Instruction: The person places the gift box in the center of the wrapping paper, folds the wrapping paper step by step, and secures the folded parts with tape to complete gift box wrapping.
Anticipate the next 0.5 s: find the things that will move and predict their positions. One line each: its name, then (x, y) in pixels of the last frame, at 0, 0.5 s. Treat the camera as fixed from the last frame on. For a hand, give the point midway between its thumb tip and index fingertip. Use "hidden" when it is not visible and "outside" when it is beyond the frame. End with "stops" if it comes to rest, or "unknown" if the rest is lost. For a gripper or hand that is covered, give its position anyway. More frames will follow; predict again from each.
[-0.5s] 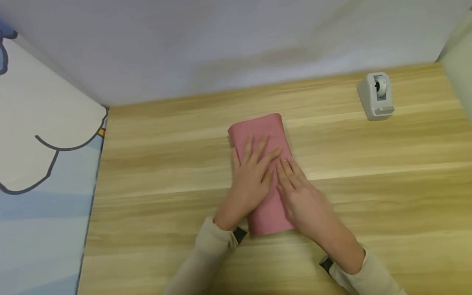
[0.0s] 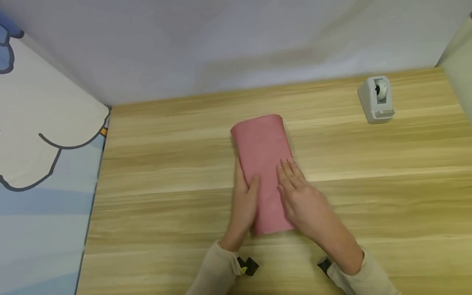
left hand: (244, 160) (258, 163)

